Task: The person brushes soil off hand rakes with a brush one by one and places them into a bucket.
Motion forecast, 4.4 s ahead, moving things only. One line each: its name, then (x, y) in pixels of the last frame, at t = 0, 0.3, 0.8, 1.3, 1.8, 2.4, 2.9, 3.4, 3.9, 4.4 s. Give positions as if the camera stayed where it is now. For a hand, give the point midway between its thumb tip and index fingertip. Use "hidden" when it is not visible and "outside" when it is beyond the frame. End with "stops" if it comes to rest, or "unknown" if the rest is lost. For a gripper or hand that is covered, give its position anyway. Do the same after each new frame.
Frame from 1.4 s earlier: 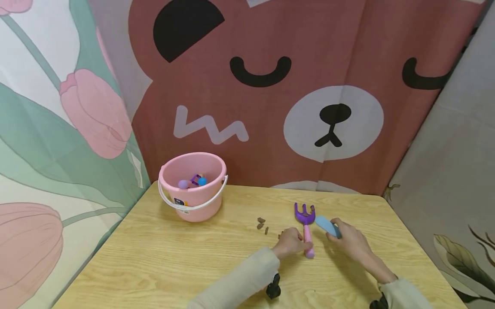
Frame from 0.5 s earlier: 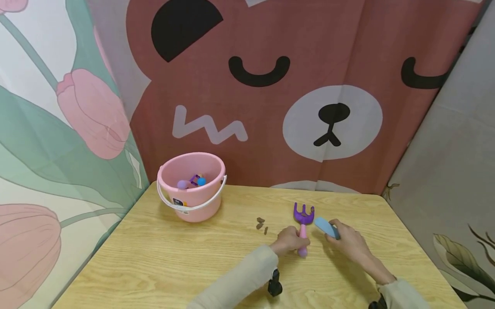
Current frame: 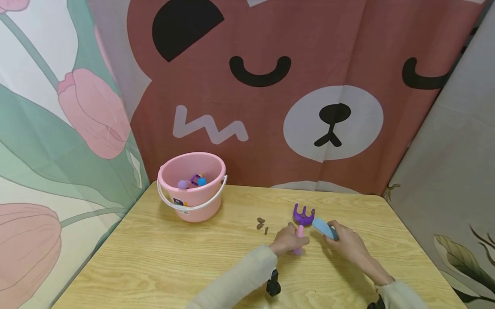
purple toy rake with pink handle: (301, 227) (300, 228) (298, 231) (294, 233) (290, 230) (275, 223) (265, 222) (261, 222) stops
light blue brush: (330, 232) (329, 233) (328, 233) (324, 233) (323, 229) (313, 224) (302, 222) (296, 218) (288, 217) (286, 218)
left hand: (306, 239) (306, 237) (303, 240) (300, 242) (298, 237) (282, 229) (272, 230) (267, 230) stops
right hand: (328, 232) (327, 233) (327, 233) (323, 233) (320, 226) (315, 224) (301, 221) (298, 220) (289, 219) (288, 220)

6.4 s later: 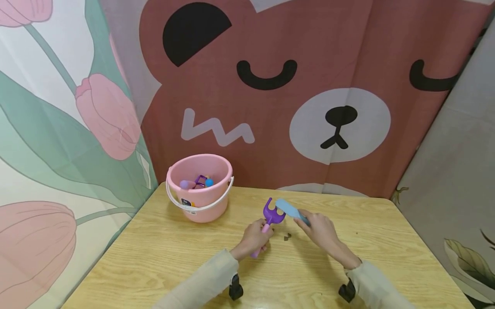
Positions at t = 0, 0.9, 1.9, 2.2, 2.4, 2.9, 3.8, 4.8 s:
light blue brush: (297, 215) (302, 213) (301, 220) (304, 220) (305, 219) (306, 218) (305, 220) (311, 215)
right hand: (298, 217) (303, 216) (303, 223) (307, 222) (307, 220) (309, 219) (307, 222) (313, 217)

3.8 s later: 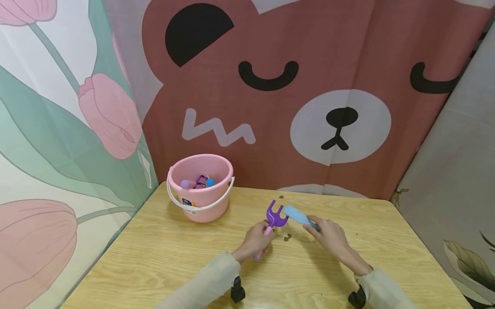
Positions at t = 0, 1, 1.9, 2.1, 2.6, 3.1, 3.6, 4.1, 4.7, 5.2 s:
purple toy rake with pink handle: (271, 227) (270, 228) (270, 228) (269, 229) (269, 227) (265, 221) (262, 214) (254, 200) (245, 189) (235, 174)
left hand: (277, 234) (276, 235) (277, 235) (276, 236) (276, 235) (272, 230) (266, 218) (258, 206) (250, 193) (237, 179)

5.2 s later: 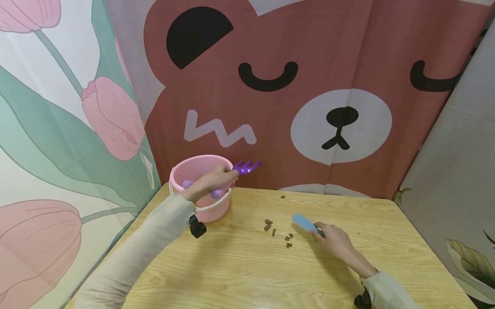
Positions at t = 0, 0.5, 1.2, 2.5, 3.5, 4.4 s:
purple toy rake with pink handle: (236, 174) (219, 168) (208, 171) (208, 179) (201, 182) (201, 182)
left hand: (238, 179) (219, 173) (207, 171) (209, 178) (207, 169) (217, 165)

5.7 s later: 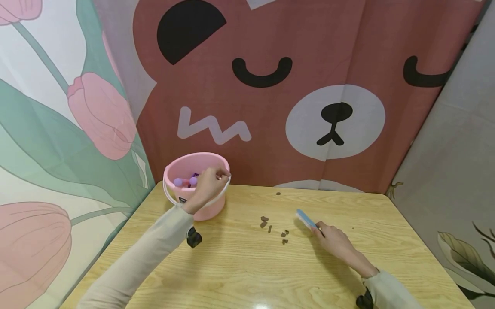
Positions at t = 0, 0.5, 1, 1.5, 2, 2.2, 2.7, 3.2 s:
light blue brush: (312, 225) (312, 224) (319, 223) (319, 228) (319, 227) (320, 228) (323, 237) (322, 242)
left hand: (230, 177) (233, 183) (236, 194) (238, 201) (237, 210) (236, 213) (237, 218) (238, 218)
right hand: (315, 229) (316, 229) (324, 231) (322, 230) (323, 235) (324, 237) (323, 241) (321, 242)

